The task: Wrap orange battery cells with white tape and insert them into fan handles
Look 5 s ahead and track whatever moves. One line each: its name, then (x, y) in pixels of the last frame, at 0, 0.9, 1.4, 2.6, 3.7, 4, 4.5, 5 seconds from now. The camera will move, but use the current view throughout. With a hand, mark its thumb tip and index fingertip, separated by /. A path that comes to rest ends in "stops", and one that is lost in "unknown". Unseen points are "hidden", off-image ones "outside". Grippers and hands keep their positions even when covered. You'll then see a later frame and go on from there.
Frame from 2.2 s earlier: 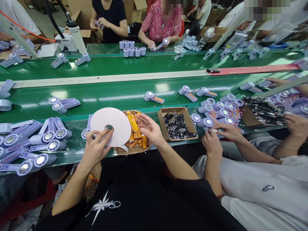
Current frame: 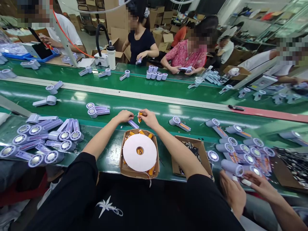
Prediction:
white tape roll: (140, 151) (140, 151) (140, 151) (123, 138) (103, 132) (117, 136) (124, 139) (129, 137)
lavender handheld fan body: (131, 123) (135, 122) (137, 122) (172, 120) stops
orange battery cell: (140, 117) (137, 124) (138, 125) (177, 124) stops
orange battery cell: hidden hidden hidden hidden (149, 139) (148, 145) (148, 146) (154, 145)
left hand: (132, 118)/(132, 119) (137, 118)/(136, 119) (139, 118)/(139, 119) (124, 155)/(123, 144) (112, 148)/(105, 134) (114, 150)/(118, 141) (115, 150)/(127, 144) (120, 149)/(133, 143)
right hand: (137, 115)/(139, 112) (134, 125)/(135, 122) (137, 126)/(137, 123) (132, 172)/(132, 179) (145, 151)/(142, 146) (152, 143)/(146, 138) (147, 147)/(146, 143) (151, 151)/(148, 140)

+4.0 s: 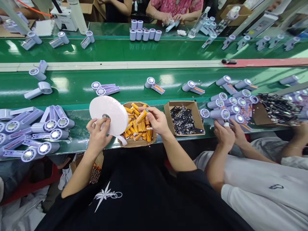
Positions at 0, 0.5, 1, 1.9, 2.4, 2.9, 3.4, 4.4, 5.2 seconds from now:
white tape roll: (109, 116) (116, 116) (120, 112) (133, 122) (133, 122) (133, 122) (133, 122) (133, 122) (132, 118)
lavender handheld fan body: (106, 91) (106, 91) (106, 91) (120, 90) (126, 94) (130, 94) (134, 95) (137, 93) (160, 82)
orange battery cell: (141, 116) (145, 116) (151, 115) (163, 104) (150, 95) (137, 89) (141, 87) (138, 94) (162, 88)
left hand: (109, 130)/(110, 119) (109, 129)/(119, 120) (114, 127)/(126, 117) (122, 91)/(121, 90) (123, 96)/(125, 98) (127, 98)/(130, 99) (134, 97)/(134, 97) (137, 89)/(139, 90) (124, 137)/(131, 119)
right hand: (145, 112)/(138, 110) (141, 117)/(139, 114) (145, 120)/(141, 110) (158, 107)/(161, 99) (147, 103)/(149, 92) (137, 99)/(137, 90) (141, 93)/(141, 85) (137, 99)/(136, 96) (158, 88)/(158, 86)

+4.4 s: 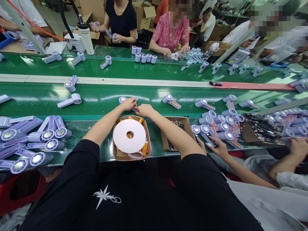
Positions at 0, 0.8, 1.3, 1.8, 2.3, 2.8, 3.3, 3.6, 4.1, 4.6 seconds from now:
white tape roll: (129, 135) (128, 132) (96, 119) (93, 124) (107, 127) (112, 125) (129, 141) stops
lavender handheld fan body: (134, 108) (155, 99) (156, 106) (156, 106) (156, 106) (156, 106) (156, 106) hidden hidden hidden
lavender handheld fan body: (124, 99) (124, 99) (124, 99) (124, 99) (124, 99) (124, 99) (124, 99) (148, 97) (141, 105) (143, 104)
orange battery cell: (136, 109) (158, 105) (158, 111) (158, 111) (158, 111) (158, 111) hidden hidden hidden hidden
orange battery cell: hidden hidden hidden (124, 124) (135, 123) (137, 124) (178, 119) (171, 122) (165, 113) (147, 104)
left hand: (135, 104)/(137, 104) (120, 149)/(128, 132) (103, 136)/(96, 122) (104, 141)/(95, 124) (103, 142)/(110, 130) (111, 141)/(116, 129) (135, 136)/(138, 127) (148, 103)/(146, 99) (135, 108)/(137, 108) (143, 102)/(143, 103)
right hand: (135, 113)/(134, 110) (154, 103)/(155, 102) (116, 164)/(122, 167) (129, 125)/(125, 122) (130, 122)/(131, 121) (132, 127)/(135, 118) (179, 117)/(184, 112) (168, 123)/(173, 117) (159, 118)/(165, 108) (144, 108)/(145, 102)

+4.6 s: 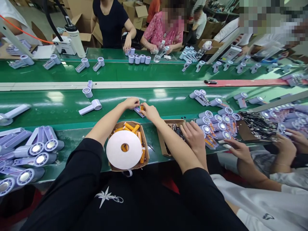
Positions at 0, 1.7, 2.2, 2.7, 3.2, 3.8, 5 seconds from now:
white tape roll: (124, 149) (93, 131) (102, 135) (108, 137) (118, 144) (127, 149) (127, 149)
lavender handheld fan body: (138, 109) (177, 106) stops
lavender handheld fan body: (91, 107) (91, 107) (91, 107) (91, 107) (91, 107) (112, 108) (131, 113)
orange battery cell: (142, 108) (182, 109) stops
orange battery cell: hidden hidden (134, 129) (129, 144) (145, 136) (169, 140) (156, 120)
left hand: (138, 106)/(138, 106) (104, 149)/(95, 134) (103, 153)/(103, 140) (104, 154)/(112, 141) (128, 167)/(125, 150) (110, 111)/(108, 110) (132, 112)/(131, 110)
right hand: (140, 112)/(141, 105) (123, 161)/(122, 161) (134, 128)/(132, 121) (130, 141)/(127, 131) (147, 130)/(152, 122) (166, 138)/(170, 130) (151, 122)/(154, 112)

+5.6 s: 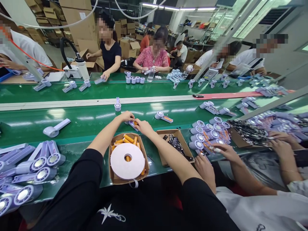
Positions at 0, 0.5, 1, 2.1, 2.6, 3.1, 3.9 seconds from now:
white tape roll: (128, 160) (128, 160) (126, 157) hidden (107, 149) (108, 146) (124, 156)
lavender handheld fan body: (132, 124) (138, 119) (146, 113) (140, 126) stops
orange battery cell: (136, 123) hidden hidden (151, 122) stops
orange battery cell: hidden hidden hidden (128, 137) (132, 138) (132, 147) (172, 136)
left hand: (136, 120)/(134, 119) (137, 116)/(137, 117) (117, 171)/(128, 159) unknown
right hand: (135, 126)/(134, 121) (134, 125)/(135, 123) (142, 119)/(143, 117) (128, 138)/(126, 132) (133, 144)/(136, 138) (129, 153)/(129, 140) (171, 136)/(173, 129)

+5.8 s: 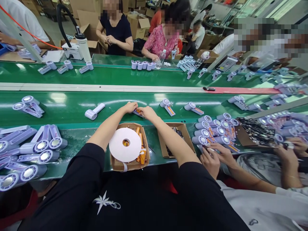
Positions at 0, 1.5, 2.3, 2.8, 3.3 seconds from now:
white tape roll: (126, 144) (126, 144) (126, 144) (116, 136) (100, 133)
lavender handheld fan body: (136, 111) (145, 110) (150, 111) stops
orange battery cell: (139, 111) (149, 111) (154, 113) (157, 115) (157, 115)
left hand: (140, 109)/(138, 107) (146, 107)/(143, 105) (147, 113)/(147, 104) (115, 158)/(120, 142) (104, 154)/(101, 138)
right hand: (139, 114)/(136, 110) (147, 109)/(148, 112) (155, 111)/(159, 110) (132, 164)/(131, 160) (136, 138)/(131, 135)

